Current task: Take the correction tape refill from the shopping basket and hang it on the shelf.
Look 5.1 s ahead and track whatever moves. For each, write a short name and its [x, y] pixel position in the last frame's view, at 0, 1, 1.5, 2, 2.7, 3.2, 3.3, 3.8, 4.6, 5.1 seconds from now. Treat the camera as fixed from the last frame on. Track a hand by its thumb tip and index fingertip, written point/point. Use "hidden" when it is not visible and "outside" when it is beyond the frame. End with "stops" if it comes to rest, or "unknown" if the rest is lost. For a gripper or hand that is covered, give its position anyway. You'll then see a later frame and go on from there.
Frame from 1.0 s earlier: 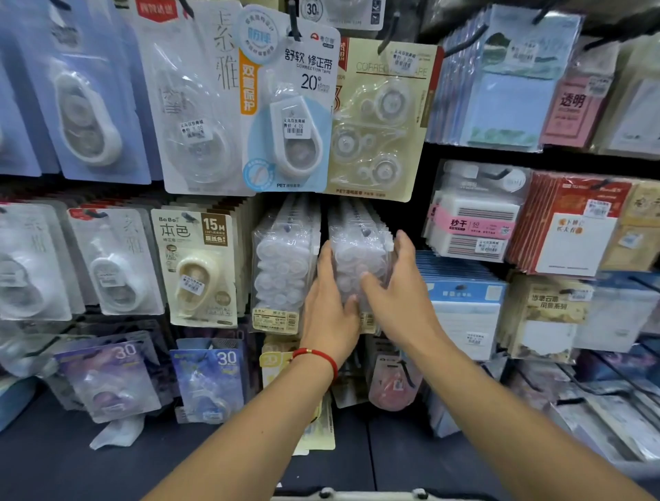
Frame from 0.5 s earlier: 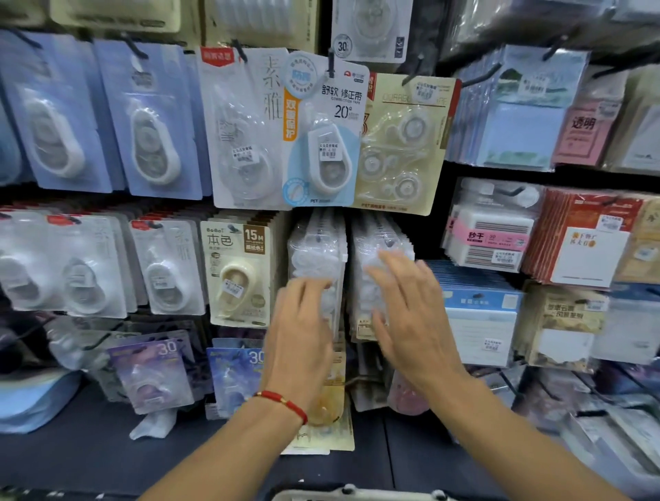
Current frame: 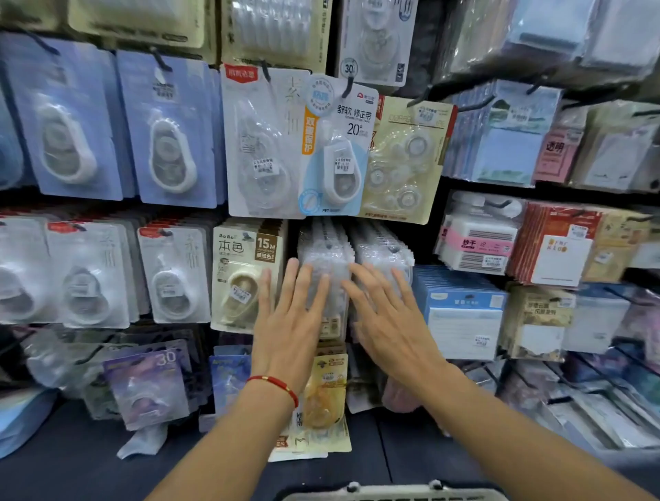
left hand: [302, 324]/[319, 269] [249, 318]/[252, 271] [205, 345]/[223, 275] [155, 348]/[186, 297] [100, 333]/[118, 285] [93, 340]/[108, 274] [103, 341]/[126, 273] [150, 359]/[183, 290] [27, 310]/[38, 260] [26, 303]/outside
right hand: [368, 313]/[355, 273] [375, 328]/[374, 274] [260, 319]/[256, 252] [271, 316]/[249, 261] [179, 317]/[172, 255] [191, 314]/[191, 259] [220, 317]/[231, 262] [241, 315]/[253, 260] [116, 310]/[79, 245] [67, 316]/[42, 255]

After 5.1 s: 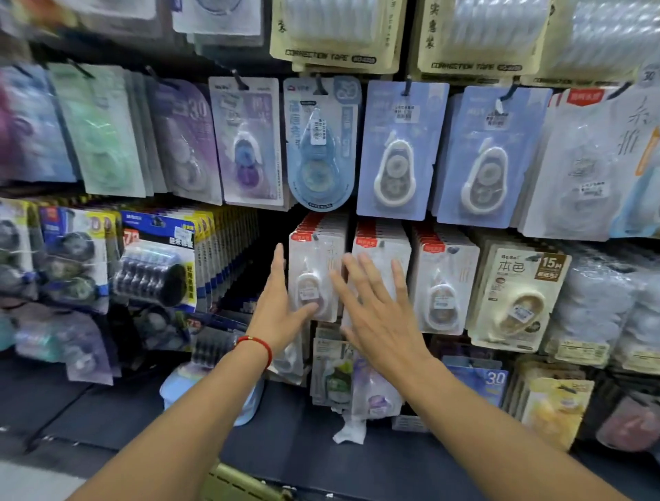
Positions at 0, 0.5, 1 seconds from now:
left hand: [319, 305]/[281, 242] [318, 304]/[287, 250] [321, 304]/[297, 252]
right hand: [350, 319]/[341, 266] [369, 323]/[374, 262] [373, 331]/[378, 266]

